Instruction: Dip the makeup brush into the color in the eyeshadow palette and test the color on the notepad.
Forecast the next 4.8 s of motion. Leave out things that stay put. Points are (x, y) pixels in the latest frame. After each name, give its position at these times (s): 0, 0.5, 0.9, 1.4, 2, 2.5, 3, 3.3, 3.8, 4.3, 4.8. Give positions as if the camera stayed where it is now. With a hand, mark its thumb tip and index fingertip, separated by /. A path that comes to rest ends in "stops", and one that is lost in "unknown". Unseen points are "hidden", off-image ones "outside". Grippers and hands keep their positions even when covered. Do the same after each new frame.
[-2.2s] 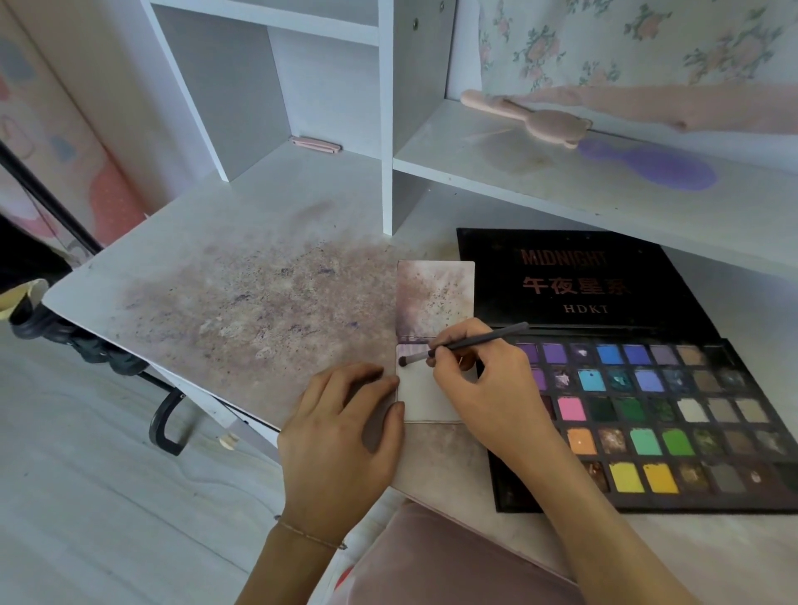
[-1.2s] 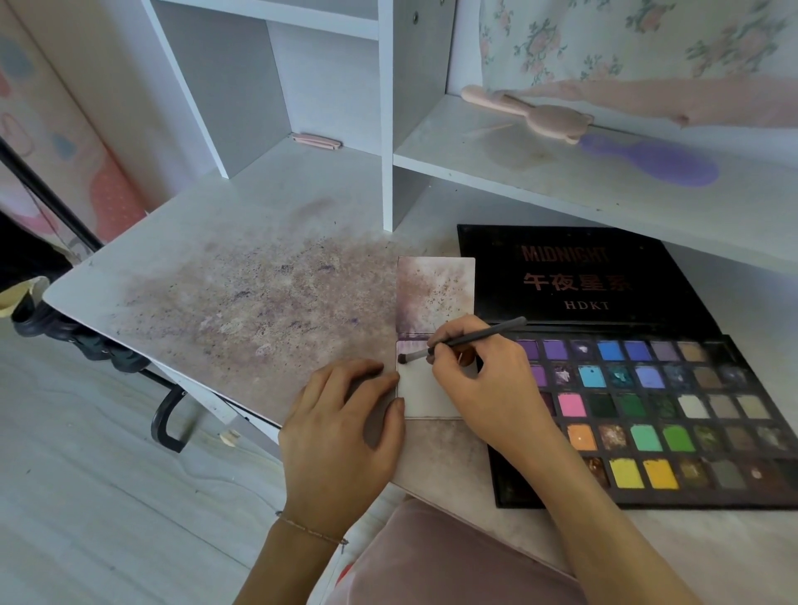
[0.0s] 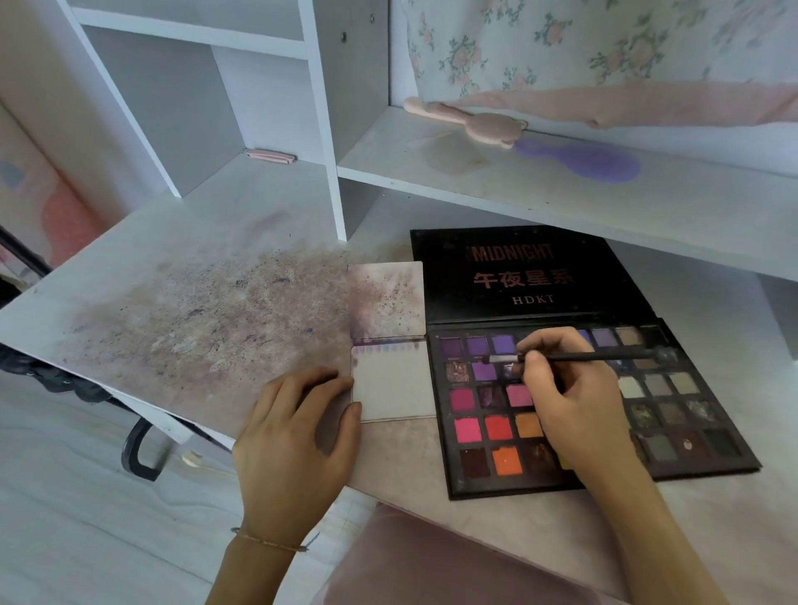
black-handled makeup brush: (567, 357) (557, 360) (564, 354) (443, 337) (422, 345) (420, 345) (421, 345) (420, 345) (449, 323) (608, 340) (583, 348)
right hand: (521, 351)/(514, 352) (517, 358)/(508, 364) (526, 348)/(515, 357) (409, 341)/(408, 343) (392, 348)/(388, 350) (392, 349)/(388, 351) (393, 348)/(390, 352) (392, 350)/(390, 353) (423, 321)/(408, 307) (565, 335)/(553, 342) (543, 349)/(532, 359)

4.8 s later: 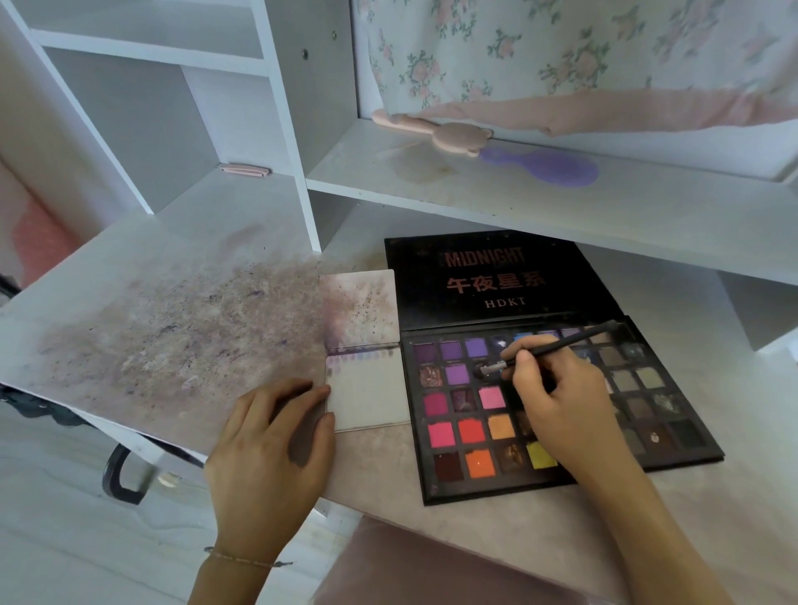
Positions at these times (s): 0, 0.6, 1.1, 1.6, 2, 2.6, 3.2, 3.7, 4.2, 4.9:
black-handled makeup brush: (549, 348) (549, 345) (553, 344) (399, 338) (398, 341) (393, 345) (394, 344) (395, 345) (422, 331) (599, 358)
left hand: (325, 405)/(327, 387) (325, 404)/(327, 387) (327, 407)/(328, 387) (324, 407)/(324, 384) (326, 407)/(327, 388) (326, 408)/(327, 387) (326, 408)/(327, 388) (326, 408)/(327, 388) (325, 411)/(327, 388) (349, 405)/(323, 387)
right hand: (512, 351)/(500, 361) (516, 348)/(505, 358) (516, 341)/(503, 351) (366, 343)/(362, 347) (365, 344)/(362, 348) (362, 349)/(358, 355) (362, 352)/(357, 356) (363, 351)/(359, 355) (392, 328)/(372, 316) (543, 350)/(533, 351)

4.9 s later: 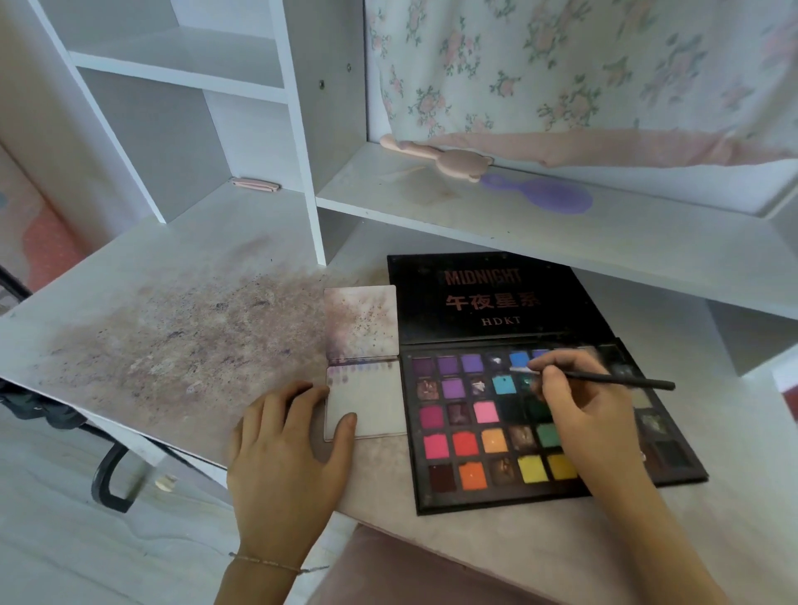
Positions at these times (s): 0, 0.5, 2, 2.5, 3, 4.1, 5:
black-handled makeup brush: (589, 377) (571, 384) (410, 357) (406, 358) (406, 360) (625, 377) (593, 373)
left hand: (348, 414)/(323, 397) (346, 414)/(322, 397) (346, 416)/(325, 395) (345, 416)/(325, 395) (347, 416)/(326, 395) (349, 418)/(325, 398) (325, 321)/(324, 309)
right hand: (536, 368)/(526, 368) (529, 381)/(529, 385) (382, 356)/(378, 360) (379, 357)/(378, 364) (382, 360)/(379, 366) (580, 372)/(567, 371) (553, 370)/(544, 370)

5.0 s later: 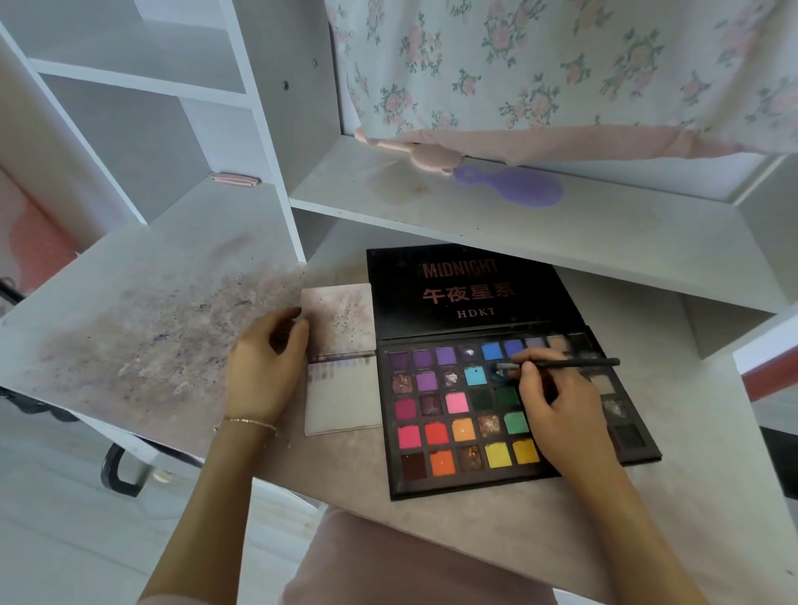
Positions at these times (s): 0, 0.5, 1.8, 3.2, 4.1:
black-handled makeup brush: (555, 364) (565, 362) (385, 354) (416, 330) (599, 377)
right hand: (520, 361)/(509, 363) (527, 359)/(517, 357) (359, 358)/(355, 361) (387, 330)/(370, 322) (559, 366)/(551, 363)

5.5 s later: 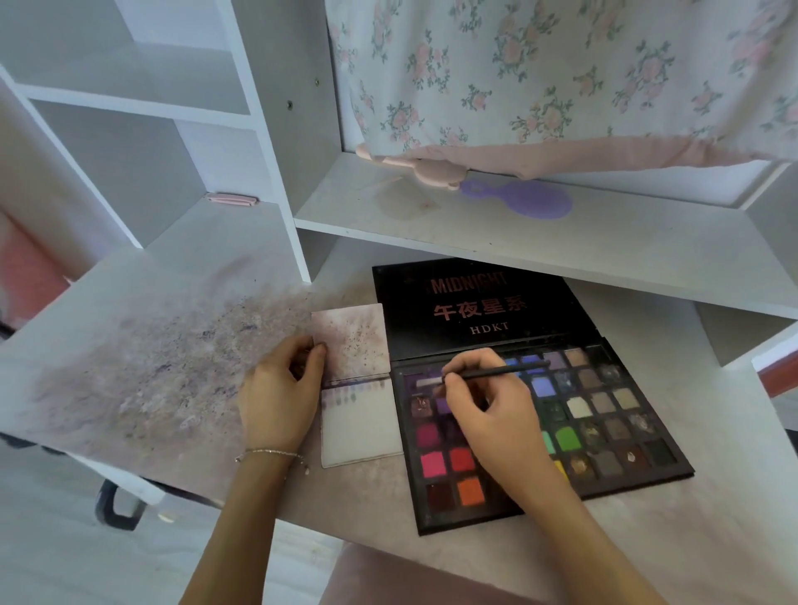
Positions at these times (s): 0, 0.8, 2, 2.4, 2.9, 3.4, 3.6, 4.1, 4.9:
black-handled makeup brush: (480, 373) (411, 376) (409, 377) (456, 352) (599, 369) (640, 385) (630, 383) (632, 383) (484, 371)
right hand: (443, 374)/(440, 377) (383, 382)/(378, 385) (380, 382)/(378, 385) (427, 351)/(411, 349) (551, 364)/(549, 360) (593, 375)/(588, 374) (584, 378)/(577, 373) (587, 378)/(581, 373) (447, 373)/(441, 374)

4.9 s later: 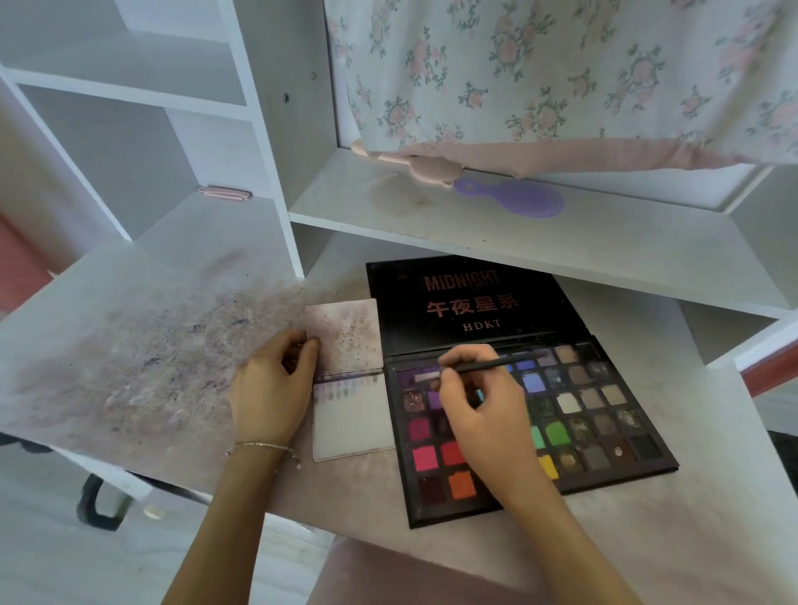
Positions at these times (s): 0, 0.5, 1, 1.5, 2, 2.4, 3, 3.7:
black-handled makeup brush: (478, 365) (414, 364) (408, 371) (406, 369) (407, 368) (431, 360) (600, 371) (642, 387)
right hand: (441, 368)/(435, 368) (383, 368)/(378, 370) (378, 375)/(377, 381) (378, 373)/(376, 380) (378, 373)/(377, 380) (398, 361)/(386, 360) (552, 361)/(550, 357) (604, 377)/(600, 370)

